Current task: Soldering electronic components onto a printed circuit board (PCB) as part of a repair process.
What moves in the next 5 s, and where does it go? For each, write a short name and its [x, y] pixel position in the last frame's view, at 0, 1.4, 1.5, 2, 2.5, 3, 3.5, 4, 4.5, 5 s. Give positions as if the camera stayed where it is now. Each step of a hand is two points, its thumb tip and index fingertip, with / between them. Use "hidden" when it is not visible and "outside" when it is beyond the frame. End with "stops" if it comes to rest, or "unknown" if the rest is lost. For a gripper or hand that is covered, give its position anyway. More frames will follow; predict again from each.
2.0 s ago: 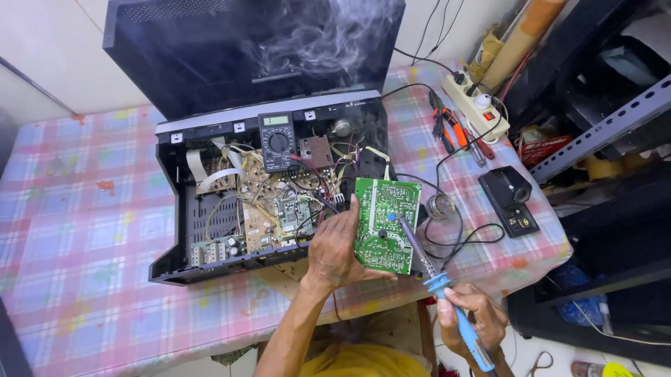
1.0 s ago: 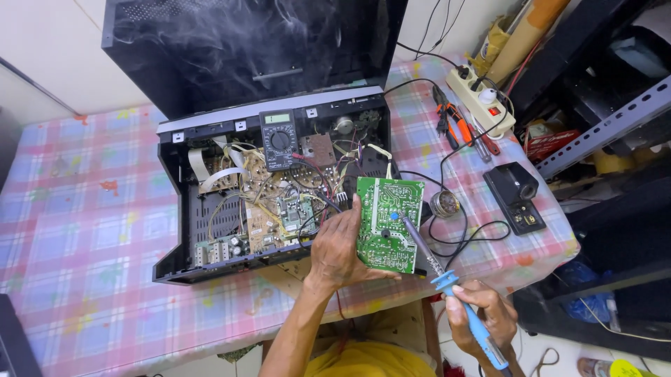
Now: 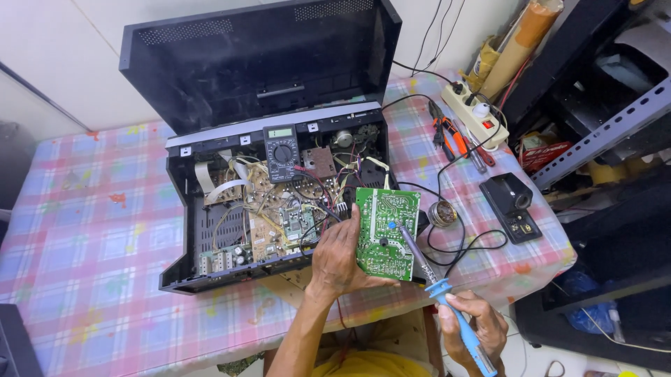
green circuit board: [386, 235] [385, 234] [385, 233] [386, 231] [394, 225] [394, 223] [401, 236] [398, 232] [399, 224] [394, 224]
blue-handled soldering iron: [438, 289] [440, 290] [440, 289] [472, 306] [517, 323] [509, 297] [492, 218] [467, 206] [504, 260] [562, 338]
left hand: [400, 283]/[355, 208] [402, 284]/[353, 207] [400, 285]/[354, 207] [400, 282]/[352, 206] [388, 254]/[359, 203] [388, 261]/[354, 200] [383, 270]/[374, 213] [379, 274]/[369, 209] [384, 270]/[366, 194] [387, 265]/[366, 197]
right hand: [446, 308]/[451, 302] [445, 310]/[451, 303] [447, 310]/[452, 302] [482, 328]/[488, 318] [529, 346]/[541, 333] [525, 309]/[532, 306] [507, 224]/[512, 225] [480, 213]/[484, 212] [514, 276]/[519, 272] [568, 368]/[571, 360]

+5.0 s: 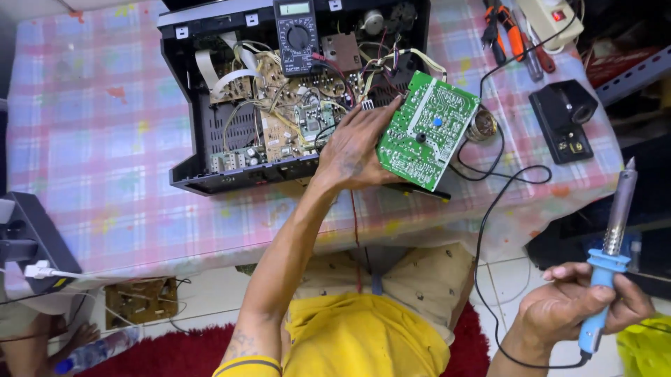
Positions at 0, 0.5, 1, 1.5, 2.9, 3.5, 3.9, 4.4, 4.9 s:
green circuit board: [428, 130] [427, 124] [424, 127] [405, 103] [399, 92] stops
blue-handled soldering iron: [608, 261] [607, 234] [505, 162] [510, 120] [494, 148] [500, 152] stops
left hand: [414, 177]/[398, 96] [413, 178]/[395, 97] [408, 185]/[396, 100] [409, 158]/[383, 95] [404, 140]/[353, 79] [420, 176]/[381, 119] [447, 231]/[438, 194] [444, 259]/[441, 242] [430, 243]/[432, 234]
right hand: [609, 290]/[610, 283] [597, 267]/[603, 255] [492, 186]/[503, 170] [496, 148]/[511, 125] [483, 179]/[482, 165] [489, 189]/[508, 164] [499, 184]/[524, 165] [501, 218]/[502, 219] [481, 219]/[483, 219]

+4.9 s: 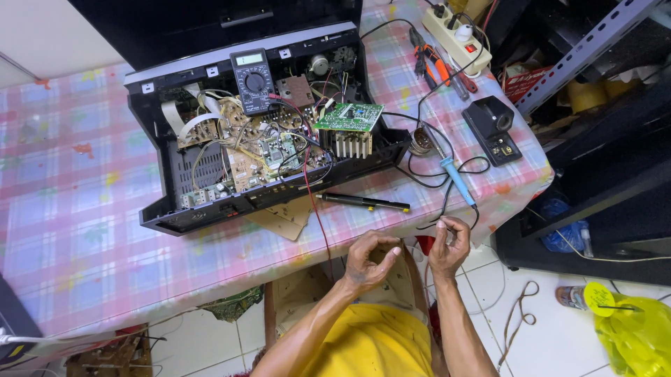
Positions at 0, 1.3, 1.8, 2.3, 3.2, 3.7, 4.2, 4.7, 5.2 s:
left hand: [398, 248]/[398, 240] [397, 237]/[392, 227] [399, 232]/[391, 230] [461, 246]/[459, 238] [478, 232]/[474, 237] [322, 214]/[339, 198] [291, 219]/[299, 213] [275, 223]/[286, 206] [286, 215]/[294, 209]
right hand: [442, 222]/[444, 222] [436, 222]/[438, 219] [467, 338]/[470, 337] outside [430, 262]/[435, 265] [328, 224]/[345, 225] [315, 214]/[334, 228] [325, 203]/[335, 214] [326, 200]/[333, 213]

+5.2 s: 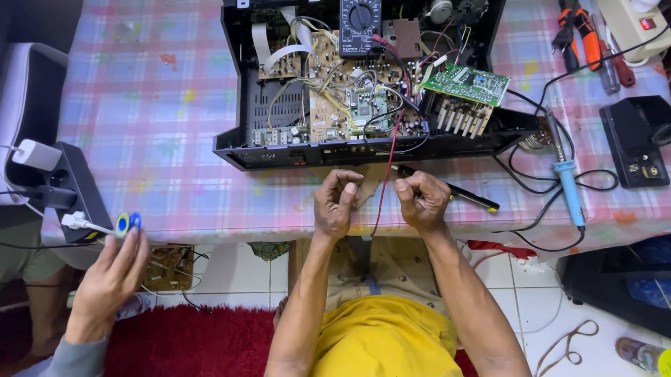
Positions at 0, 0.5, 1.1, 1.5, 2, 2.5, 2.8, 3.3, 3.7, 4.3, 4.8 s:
blue-handled soldering iron: [564, 167] [564, 167] [564, 167] [570, 167] [602, 215] [578, 257] [560, 243] [593, 224] [566, 223] [579, 210] [630, 215]
blue solder wire spool: [128, 223] [128, 223] [136, 183] [141, 156] [439, 252] [499, 234] [496, 228] [496, 221] [495, 215] [511, 231] [545, 241]
left hand: [351, 182]/[360, 178] [203, 177]/[195, 160] [187, 120]/[188, 106] [148, 173]/[124, 150] [443, 251]/[467, 233] [499, 234]/[523, 222] [494, 228]/[516, 215] [504, 216]/[523, 189] [498, 210]/[511, 183] [521, 232]/[535, 208] [542, 245]/[557, 225]
right hand: [400, 178]/[402, 194] [398, 175]/[404, 193] [417, 186]/[421, 205] [554, 184]/[579, 174] [594, 238]/[590, 229] [526, 272]/[565, 269] [520, 259]/[538, 263] [529, 237]/[562, 247] [511, 226]/[542, 239] [497, 238]/[552, 225] [541, 248]/[601, 231]

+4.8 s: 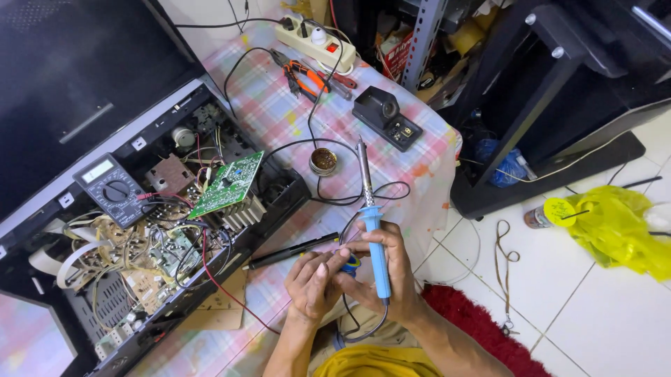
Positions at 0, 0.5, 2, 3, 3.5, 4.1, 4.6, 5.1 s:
green circuit board: [228, 185] [228, 185] [228, 185] [243, 211] [258, 219] stops
blue-handled soldering iron: [371, 213] [358, 220] [310, 223] [273, 187] [300, 205] [307, 249] [300, 252] [352, 226]
blue solder wire spool: [349, 264] [320, 274] [269, 316] [199, 278] [221, 297] [261, 312] [247, 316] [202, 247]
left hand: [345, 273]/[323, 268] [319, 273]/[283, 278] [298, 311]/[293, 305] [217, 268]/[219, 246] [238, 277]/[227, 261] [283, 289]/[278, 289] [269, 293]/[268, 292] [218, 231]/[214, 233]
right hand: [340, 281]/[365, 237] [339, 282]/[360, 245] [322, 275]/[346, 239] [273, 239]/[290, 198] [296, 249]/[314, 222] [315, 273]/[327, 273] [315, 276]/[319, 276] [381, 254]/[381, 221]

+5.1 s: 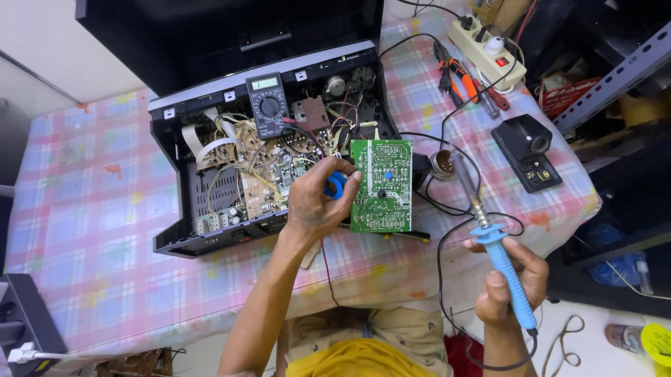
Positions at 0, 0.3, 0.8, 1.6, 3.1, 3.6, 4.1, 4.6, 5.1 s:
blue-handled soldering iron: [489, 234] [434, 262] [418, 255] [408, 262] [430, 267] [405, 270] [396, 270] stops
blue solder wire spool: [335, 185] [325, 205] [333, 236] [333, 234] [324, 233] [334, 233] stops
left hand: [357, 178]/[348, 179] [351, 198]/[341, 197] [355, 217]/[349, 221] [354, 215]/[348, 219] [345, 215]/[339, 218] [356, 215]/[350, 217] stops
right hand: [492, 275]/[506, 245] [451, 290]/[449, 268] [435, 282]/[432, 263] [418, 288]/[411, 274] [436, 310]/[422, 291] [413, 319]/[399, 297] [402, 318]/[389, 296] [406, 316]/[393, 293] [405, 314]/[394, 292]

